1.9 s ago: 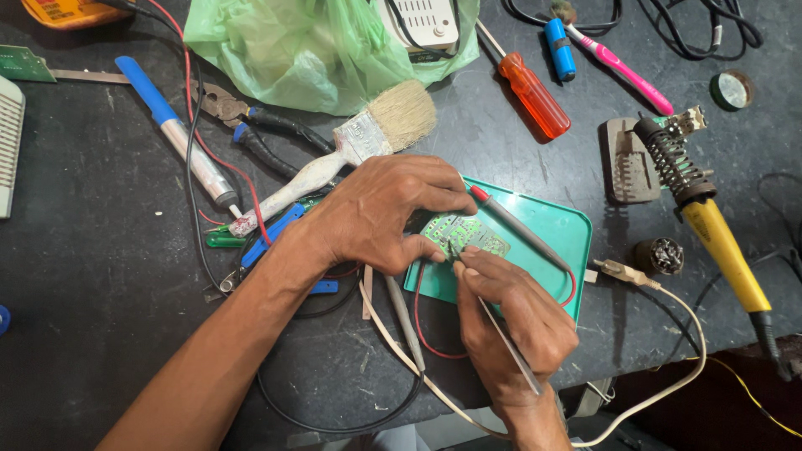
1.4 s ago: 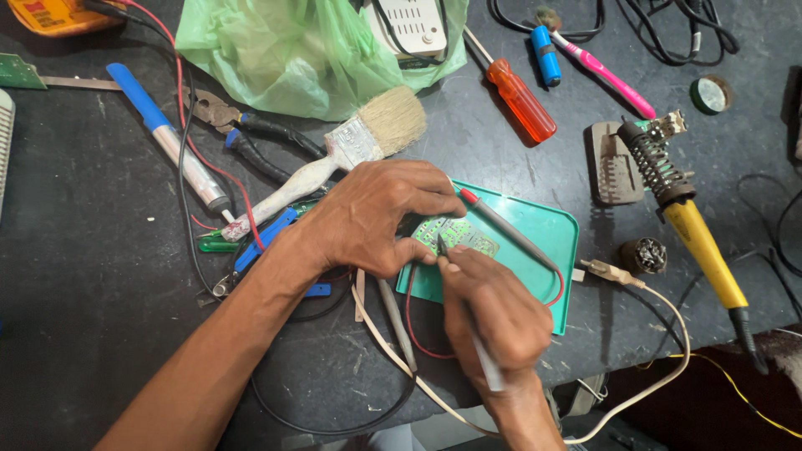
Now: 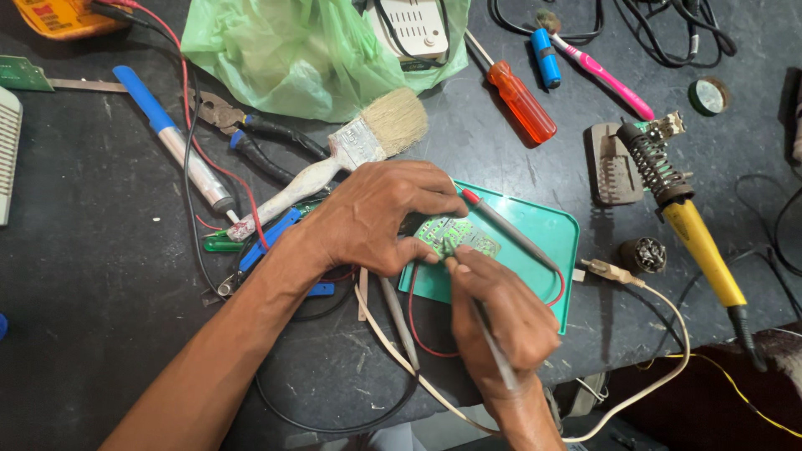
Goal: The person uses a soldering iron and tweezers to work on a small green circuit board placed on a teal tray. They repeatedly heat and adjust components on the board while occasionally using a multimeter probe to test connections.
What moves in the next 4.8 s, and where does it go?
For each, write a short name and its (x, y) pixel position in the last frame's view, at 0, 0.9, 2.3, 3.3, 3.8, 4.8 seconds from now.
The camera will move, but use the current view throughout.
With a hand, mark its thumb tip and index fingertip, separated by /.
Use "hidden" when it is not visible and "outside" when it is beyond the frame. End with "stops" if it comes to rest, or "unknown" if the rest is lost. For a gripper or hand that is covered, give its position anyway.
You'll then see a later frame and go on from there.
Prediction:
metal tweezers: (481, 317) (471, 313) (493, 319) (473, 316) (494, 322) (500, 316)

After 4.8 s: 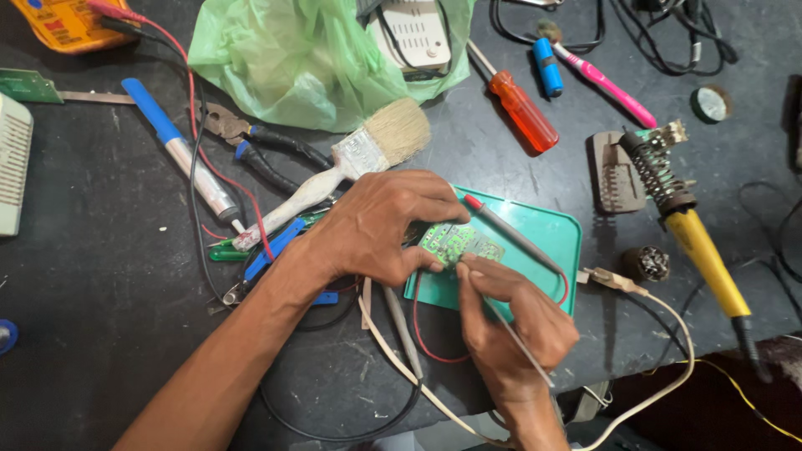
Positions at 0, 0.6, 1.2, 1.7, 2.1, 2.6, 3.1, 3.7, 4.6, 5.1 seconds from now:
metal tweezers: (504, 323) (493, 325) (471, 331) (488, 329) (481, 331) (469, 331) (492, 329) (485, 330) (480, 329) (473, 326)
right hand: (464, 263)/(478, 279) (455, 267)/(467, 283) (446, 275)/(458, 289) (452, 271)/(466, 286) (447, 271)/(461, 287) (445, 274)/(455, 288) (455, 269)/(469, 285) (452, 268)/(466, 284) (449, 271)/(462, 284) (445, 271)/(458, 287)

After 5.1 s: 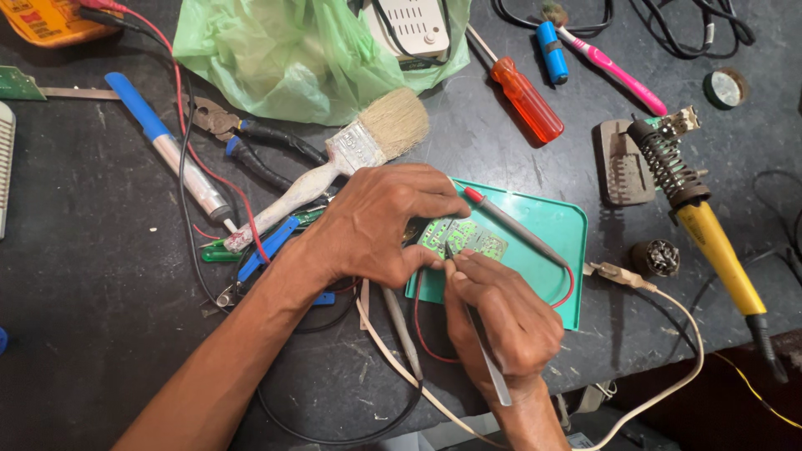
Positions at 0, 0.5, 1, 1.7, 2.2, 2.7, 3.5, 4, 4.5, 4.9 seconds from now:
metal tweezers: (476, 324) (486, 327) (492, 325) (478, 325) (495, 321) hidden hidden hidden hidden hidden
small green circuit board: (461, 239) (461, 240) (463, 239) (464, 238) (468, 235) (470, 248) (459, 265) (458, 263) stops
left hand: (430, 263)/(460, 212) (432, 264)/(459, 212) (433, 263)/(461, 210) (436, 262)/(461, 211) (441, 262)/(465, 208) (434, 268)/(460, 220) (453, 287)/(471, 245) (437, 263)/(462, 249) (424, 256)/(450, 238) (437, 283)/(457, 236)
right hand: (447, 266)/(461, 283) (450, 265)/(464, 282) (454, 263)/(472, 281) (451, 265)/(465, 282) (462, 258)/(477, 275) (463, 269)/(474, 281) (434, 256)/(443, 254) (409, 212)/(412, 204) (414, 208)/(418, 199) (478, 237)/(489, 232)

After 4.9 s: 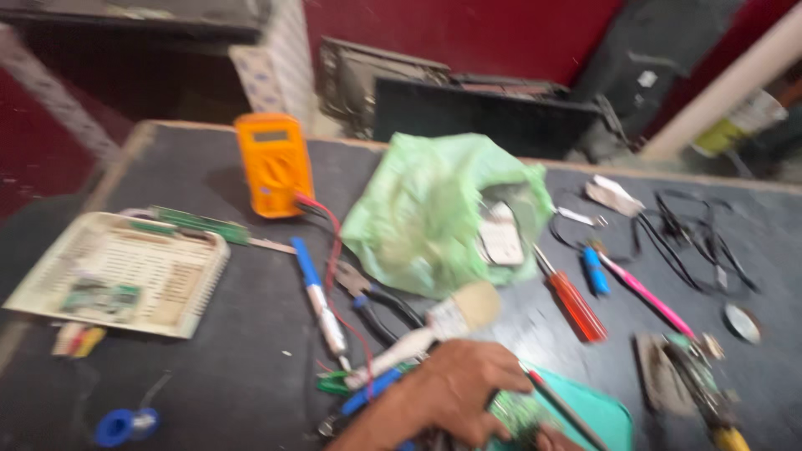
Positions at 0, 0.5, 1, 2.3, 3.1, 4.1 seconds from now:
small green circuit board: (516, 415) (535, 394) (528, 383) stops
left hand: (497, 435)/(519, 393) (508, 413)/(535, 370) (498, 403)/(529, 357) (499, 403)/(527, 359) (498, 404)/(528, 364) (503, 408)/(531, 365)
right hand: (527, 403)/(539, 399) (544, 417)/(558, 414) (525, 409)/(541, 416) (519, 409)/(532, 416) (522, 409)/(528, 415) (526, 407)/(534, 410)

